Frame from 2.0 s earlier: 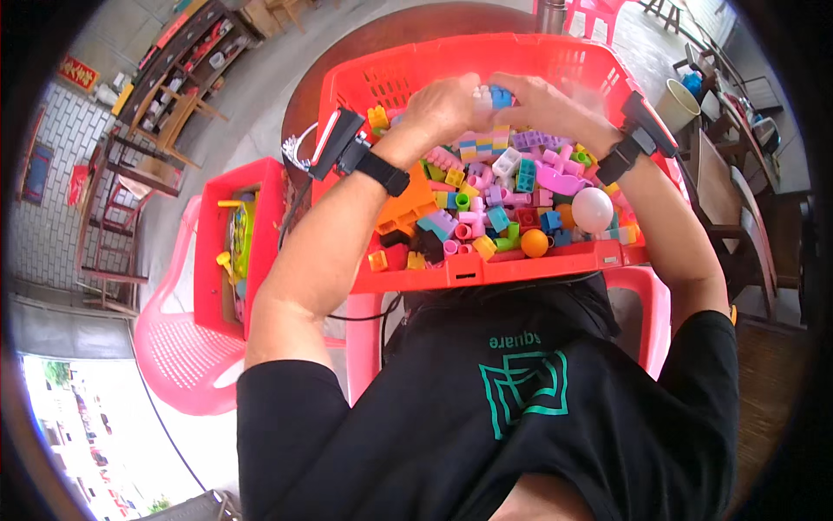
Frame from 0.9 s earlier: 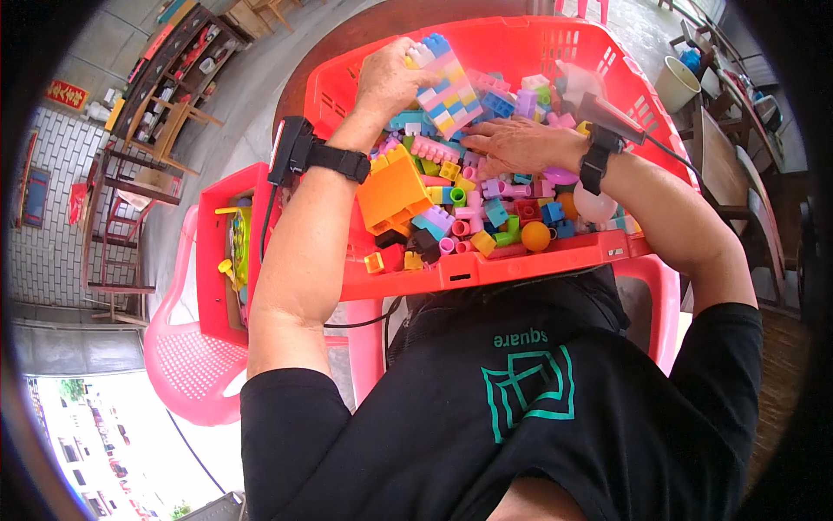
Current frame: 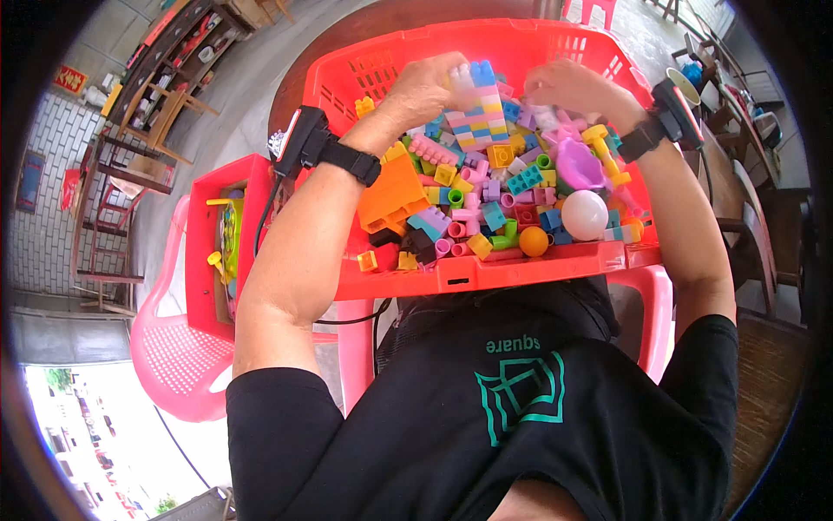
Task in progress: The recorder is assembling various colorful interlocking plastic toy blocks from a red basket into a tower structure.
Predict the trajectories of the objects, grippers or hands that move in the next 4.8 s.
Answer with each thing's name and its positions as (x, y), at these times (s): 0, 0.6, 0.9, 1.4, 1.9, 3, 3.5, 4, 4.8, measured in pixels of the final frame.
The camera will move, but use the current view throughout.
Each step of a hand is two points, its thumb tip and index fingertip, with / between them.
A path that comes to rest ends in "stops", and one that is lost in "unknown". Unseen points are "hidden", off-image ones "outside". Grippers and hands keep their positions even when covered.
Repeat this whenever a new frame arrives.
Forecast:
long purple block with yellow piece: (528, 123) (528, 123) (520, 71) (522, 68) (533, 92) (531, 93) (534, 89) (527, 89) (527, 89)
left hand: (470, 102)/(470, 77) (474, 107)/(472, 78) (480, 107)/(478, 82) (472, 70)/(474, 78) (465, 70)/(463, 73) (472, 70)/(469, 79) (464, 69)/(471, 71) (473, 102)/(471, 80) (470, 106)/(472, 82)
right hand: (531, 107)/(528, 97) (555, 103)/(546, 94) (536, 81)/(524, 73) (526, 75)/(510, 66) (546, 74)/(540, 55) (539, 88)/(535, 83) (555, 77)/(548, 67) (545, 114)/(542, 112) (541, 107)/(539, 108)

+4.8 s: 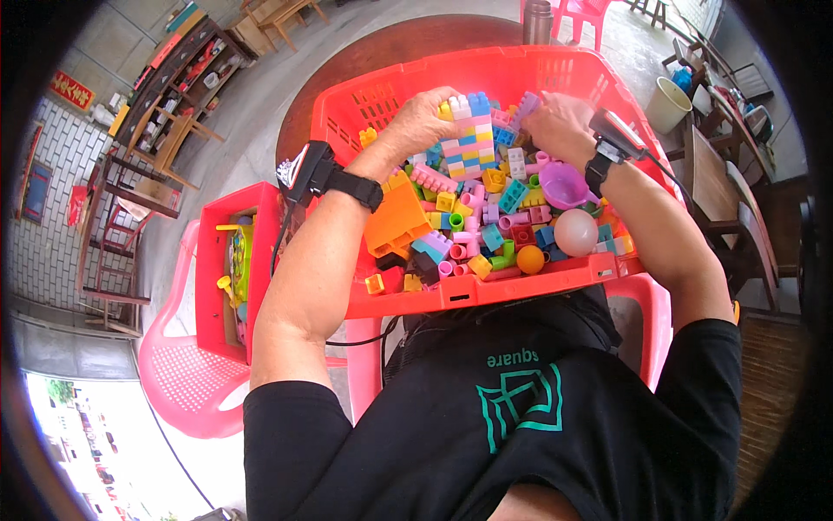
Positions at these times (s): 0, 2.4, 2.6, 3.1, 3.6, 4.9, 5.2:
left hand: (468, 132)/(469, 109) (455, 111)/(459, 104) (453, 94)/(456, 94) (477, 135)/(470, 105) (486, 125)/(478, 105) (490, 120)/(483, 98) (492, 122)/(481, 107)
right hand: (536, 129)/(534, 130) (489, 102)/(480, 79) (484, 103)/(480, 80) (486, 103)/(481, 79) (491, 105)/(483, 87) (486, 107)/(486, 87) (486, 101)/(489, 82)

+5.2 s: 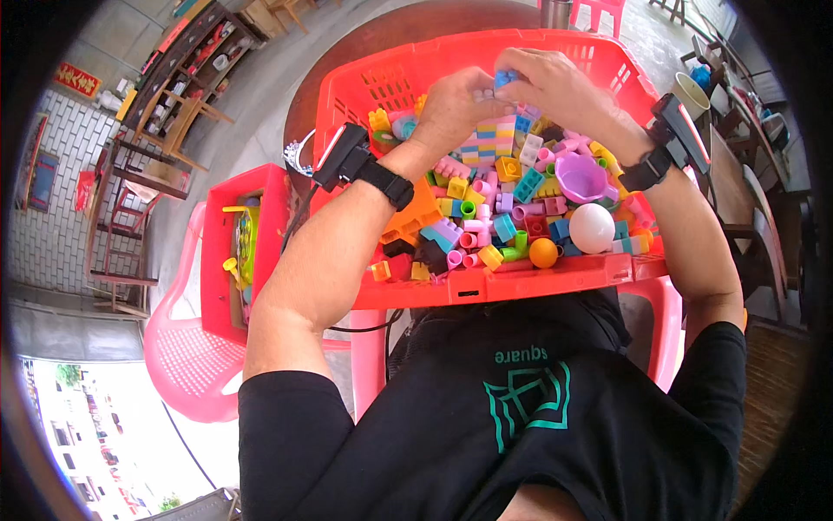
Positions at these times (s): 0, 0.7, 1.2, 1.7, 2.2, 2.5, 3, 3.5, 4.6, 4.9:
small blue block: (505, 79) (525, 50) (508, 29) (452, 54) (467, 76) (466, 84) (470, 81) (469, 87) stops
left hand: (508, 108)/(497, 93) (479, 109)/(480, 88) (485, 126)/(485, 115) (485, 125)/(487, 112) (484, 125)/(485, 112) (488, 127)/(489, 112) (496, 123)/(492, 107) (494, 126)/(494, 108) (496, 111)/(491, 92) (497, 112)/(493, 95)
right hand: (503, 86)/(506, 66) (525, 43)/(522, 43) (509, 25)/(503, 21) (452, 58)/(453, 48) (467, 84)/(467, 67) (467, 94)/(468, 75) (470, 94)/(470, 73) (518, 75)/(512, 55) (514, 94)/(514, 74) (511, 98)/(512, 80)

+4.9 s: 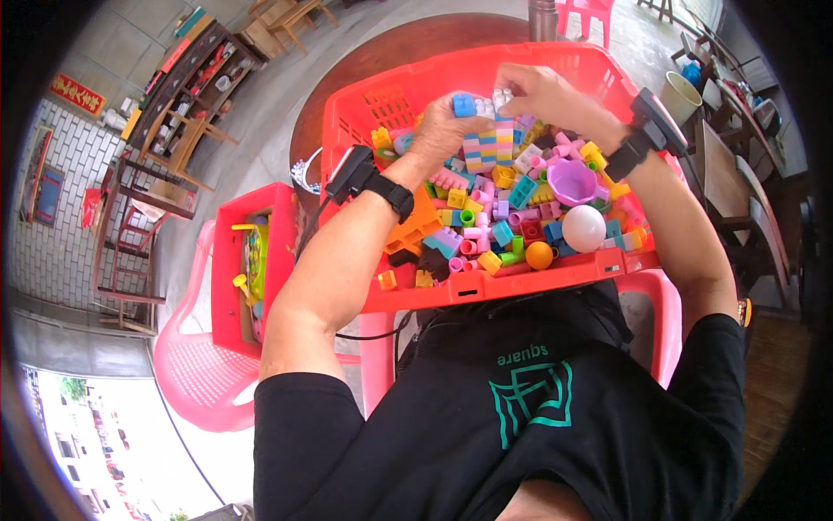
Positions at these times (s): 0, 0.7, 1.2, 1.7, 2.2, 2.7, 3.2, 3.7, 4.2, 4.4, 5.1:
multicolored block tower: (487, 137) (491, 148) (491, 134) (489, 140) (498, 137) (492, 146) (490, 141) (490, 136) (460, 121) (464, 122) (475, 127)
small blue block: (463, 106) (473, 108) (540, 39) (516, 95) (529, 66) (521, 73) (513, 79) (506, 85) hidden hidden hidden
small white block: (502, 98) (506, 99) (508, 99) (504, 104) (505, 78) (492, 104) (486, 98) (484, 95) (447, 76) (454, 79) (464, 85)
left hand: (492, 125)/(487, 108) (502, 128)/(501, 113) (499, 122)/(495, 110) (506, 129)/(499, 108) (516, 135)/(510, 115) (512, 133)/(491, 114) (503, 125)/(491, 109) (496, 128)/(484, 113) (462, 104)/(451, 93) (469, 106)/(454, 95) (480, 114)/(466, 101)
right hand: (504, 110)/(504, 93) (471, 117)/(479, 99) (541, 24)/(524, 30) (505, 115)/(506, 93) (504, 83)/(506, 86) (491, 111)/(495, 91) (485, 112)/(486, 87) (489, 95)/(489, 79) (545, 128)/(539, 129) (543, 136)/(535, 139) (548, 110)/(550, 99)

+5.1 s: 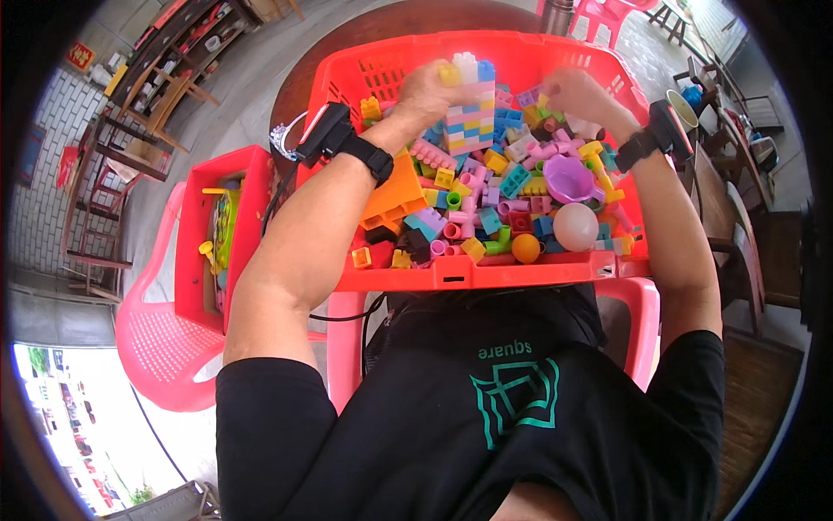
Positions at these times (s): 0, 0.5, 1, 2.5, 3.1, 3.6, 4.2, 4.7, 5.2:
multicolored block tower: (470, 109) (480, 114) (479, 115) (479, 116) (476, 112) (482, 113) (486, 114) (493, 117) (495, 120)
small blue block: hidden (552, 81) hidden hidden (529, 48) (520, 45) (500, 46) (497, 55) (487, 75)
small white block: (465, 65) (482, 80) (481, 79) (477, 79) (475, 77) (484, 76) (489, 79) (500, 85) (499, 82)
small yellow block: (543, 99) (528, 73) (513, 64) (499, 77) (497, 75) (505, 78) (509, 81) (521, 88) (521, 109)
left hand: (477, 96)/(464, 82) (490, 105)/(483, 88) (487, 104)/(482, 85) (486, 103)/(479, 85) (468, 108)/(479, 90) (463, 86)/(473, 73) (482, 82)/(479, 81) (492, 106)/(487, 89) (498, 113)/(490, 98)
right hand: (547, 103)/(550, 93) (533, 65)/(522, 65) (512, 64)/(503, 53) (504, 82)/(500, 65) (534, 42)/(527, 33) (526, 38)/(514, 30) (500, 55)/(494, 35) (500, 62)/(495, 41) (493, 83)/(485, 62)

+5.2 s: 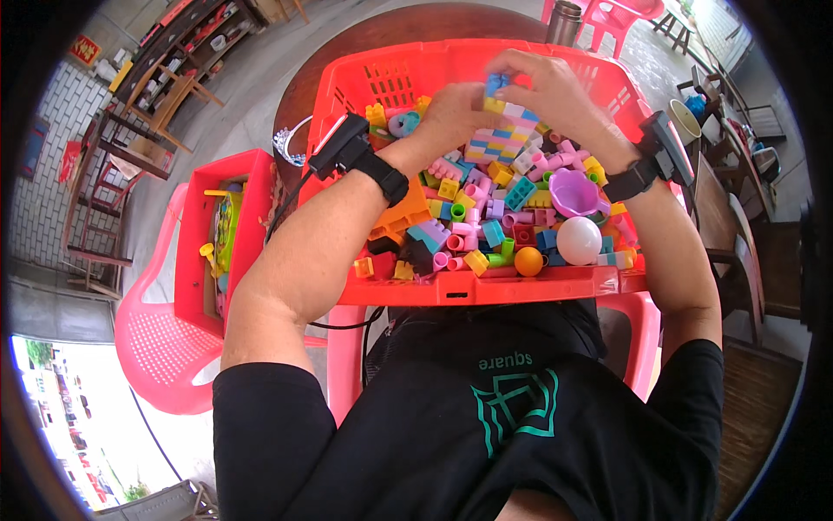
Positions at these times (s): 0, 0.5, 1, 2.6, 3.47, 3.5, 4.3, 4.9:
multicolored block tower: (502, 130) (500, 129) (495, 124) (486, 117) (487, 119) (486, 119) (494, 122) (495, 123)
small blue block: (496, 85) (490, 89) (482, 86) (465, 85) (463, 95) (463, 94) (477, 88) (481, 91)
small white block: (507, 91) (505, 88) (503, 85) (482, 81) (483, 88) (483, 87) (498, 90) (503, 96)
small yellow block: (528, 120) (523, 102) (517, 85) (502, 78) (502, 85) (502, 83) (519, 94) (522, 100)
long purple block with yellow piece: (544, 107) (544, 107) (544, 107) (544, 107) (541, 115) (541, 114) (511, 70) (507, 75)
left hand: (505, 123)/(498, 107) (500, 121)/(499, 108) (496, 115)/(489, 109) (468, 67)/(488, 69) (480, 71)/(497, 75) (478, 69)/(495, 72) (502, 104)/(496, 88) (501, 112)/(491, 83)
right hand: (502, 92)/(494, 70) (494, 95)/(490, 76) (501, 95)/(486, 55) (553, 83)/(545, 66) (557, 130)/(553, 105) (556, 128)/(554, 106) (534, 81)/(525, 68) (520, 84)/(517, 66)

